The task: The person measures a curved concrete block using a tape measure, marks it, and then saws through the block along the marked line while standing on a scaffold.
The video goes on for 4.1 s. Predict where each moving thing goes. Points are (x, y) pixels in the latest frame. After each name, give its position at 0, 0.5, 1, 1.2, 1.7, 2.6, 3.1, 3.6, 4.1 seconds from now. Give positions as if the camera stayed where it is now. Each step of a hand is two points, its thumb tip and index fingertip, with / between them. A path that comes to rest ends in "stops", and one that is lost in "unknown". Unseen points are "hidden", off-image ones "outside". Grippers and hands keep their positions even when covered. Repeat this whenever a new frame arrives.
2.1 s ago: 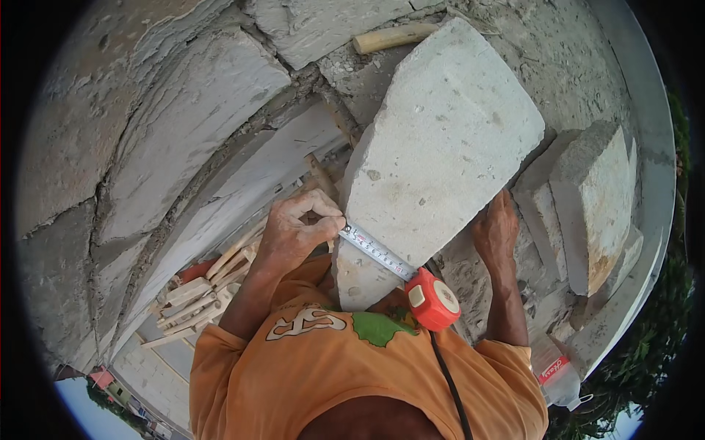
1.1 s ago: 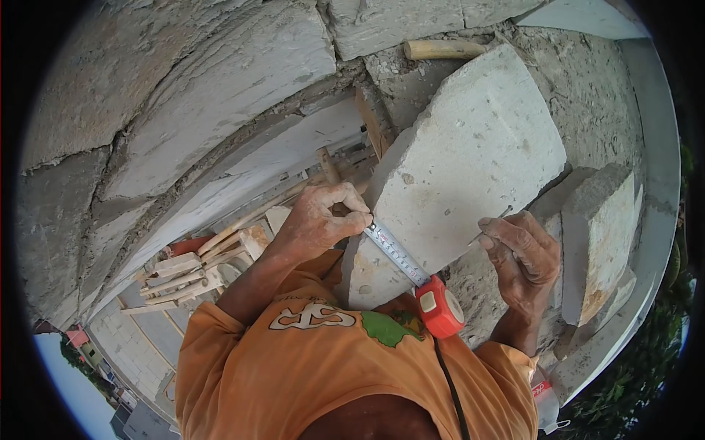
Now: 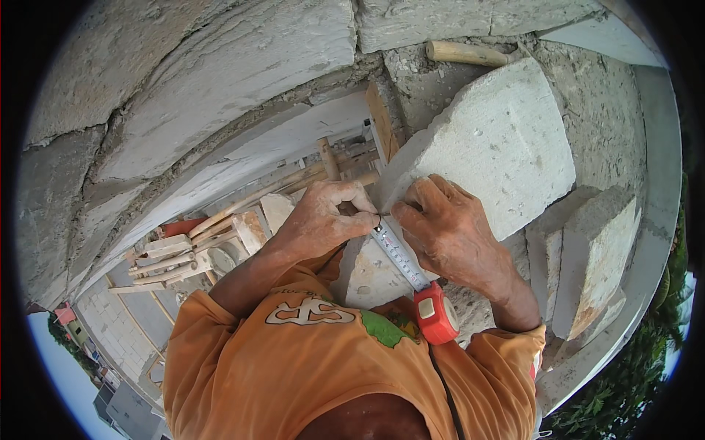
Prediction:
red tape measure: (435, 313) (432, 313) (434, 313) (434, 312) (436, 314) (420, 300) (431, 306) (436, 304) (477, 304)
thin metal nail: (386, 214) (409, 195) (385, 215) (384, 213) (497, 195) (512, 278) stops
left hand: (372, 223)/(369, 218) (371, 221)/(369, 215) (372, 223)/(370, 219) (370, 224)/(368, 218) (371, 218)/(369, 216) (358, 197)/(355, 199) (360, 196)/(358, 198) (364, 207)/(366, 202) (438, 187)/(447, 155)
right hand: (417, 232)/(412, 222) (434, 220)/(431, 210) (416, 231)/(411, 218) (417, 232)/(411, 220) (506, 210)/(509, 203) (499, 316)/(513, 310) (457, 344)/(453, 285) (416, 329)/(440, 279) (457, 333)/(483, 266)

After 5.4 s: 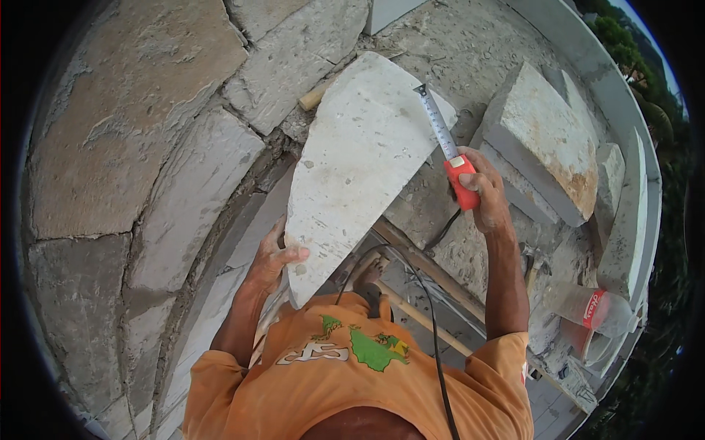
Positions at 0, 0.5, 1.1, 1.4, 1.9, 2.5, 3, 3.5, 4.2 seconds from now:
red tape measure: (462, 180) (456, 154) (453, 162) (455, 162) (470, 177) (476, 164) (476, 159) stops
left hand: (305, 253)/(300, 215) (304, 247)/(300, 215) (333, 132)/(315, 86) (397, 99)/(405, 76) (384, 73)/(386, 65) (387, 69)/(392, 65) (385, 61)/(397, 52) (381, 58)/(389, 52) (384, 64)/(392, 56)
right hand: (469, 183)/(459, 156) (447, 159)/(457, 128) (447, 171)/(452, 134) (450, 175)/(455, 134) (460, 190)/(480, 146) (464, 168)/(485, 145) (465, 163)/(487, 140) stops

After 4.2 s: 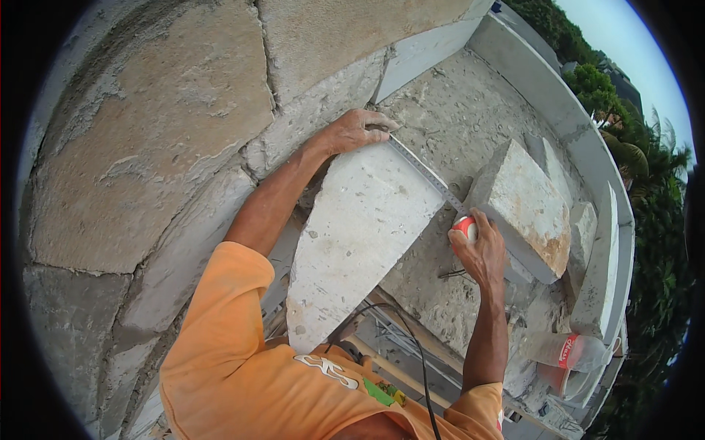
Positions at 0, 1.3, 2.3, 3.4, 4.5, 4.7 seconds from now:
left hand: (386, 138)/(393, 130) (393, 131)/(392, 130) (390, 128)/(390, 130) (385, 133)/(382, 136) (387, 133)/(385, 131) (386, 130)/(379, 133)

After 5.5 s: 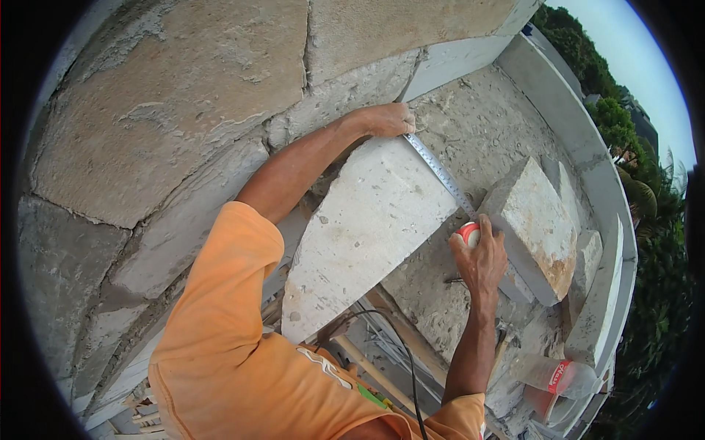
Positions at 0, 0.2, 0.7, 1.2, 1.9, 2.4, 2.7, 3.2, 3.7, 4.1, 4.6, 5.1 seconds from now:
curved white concrete block: (363, 225) (363, 225) (363, 225) (367, 226) (361, 227) (364, 226) (368, 229) (412, 225) (422, 230) (414, 229) stops
red tape measure: (468, 234) (470, 234) (484, 255) (546, 311) (565, 247) (555, 248) (555, 242) (555, 241) (551, 232) (554, 243) stops
left hand: (412, 134)/(404, 137) (410, 134)/(403, 137) (340, 159)/(339, 145) (301, 252)/(306, 238) (291, 285)/(304, 251) (298, 290)/(306, 252) (303, 291)/(309, 251) (373, 280)/(360, 239) (397, 285)/(373, 252) (367, 257)/(352, 233) (387, 188)/(378, 169) (378, 186)/(378, 174)
right hand: (457, 240)/(485, 216) (460, 240)/(486, 216) (475, 257)/(499, 232) (540, 307)/(566, 286) (558, 246)/(579, 228) (552, 242)/(568, 228) (550, 238)/(569, 224) (551, 234)/(572, 224) (544, 231)/(565, 221) (545, 249)/(578, 242) (494, 386)/(517, 384) (406, 412)/(416, 410)

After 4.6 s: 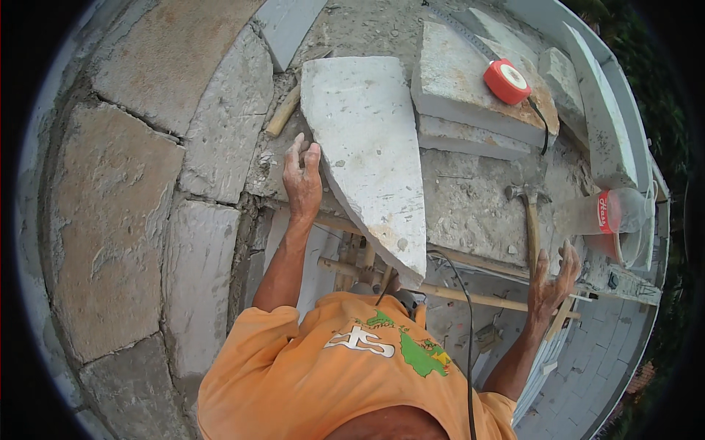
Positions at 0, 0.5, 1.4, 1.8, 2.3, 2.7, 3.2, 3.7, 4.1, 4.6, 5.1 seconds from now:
left hand: (314, 147)/(301, 137) (310, 151)/(307, 139) (308, 139)/(299, 124) (310, 121)/(297, 106) (357, 127)/(343, 103) (304, 133)/(280, 113) (302, 138)/(309, 133) (326, 140)/(321, 131) (437, 210)/(425, 197) (469, 298)/(461, 285) (462, 375)/(458, 362)
right hand: (545, 256)/(566, 243) (482, 323)/(491, 316) (433, 366)/(436, 366) (391, 403)/(389, 404) (347, 389)/(344, 390) (397, 375)/(396, 376) (515, 338)/(517, 334) (402, 384)/(400, 384) (322, 369)/(316, 369) (325, 372)/(320, 370) (341, 426)/(338, 426)

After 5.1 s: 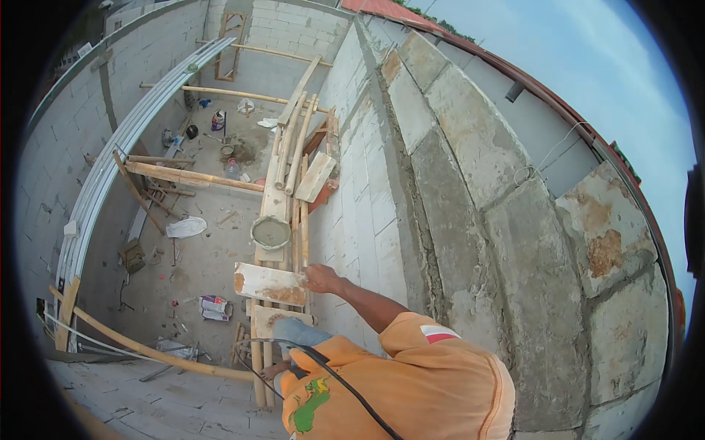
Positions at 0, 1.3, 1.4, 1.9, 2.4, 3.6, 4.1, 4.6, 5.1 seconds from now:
left hand: (204, 399)/(206, 394) outside outside outside outside outside outside outside outside
right hand: (306, 280)/(308, 273) (458, 72)/(464, 43) (420, 75)/(426, 39) outside/(124, 437) unknown

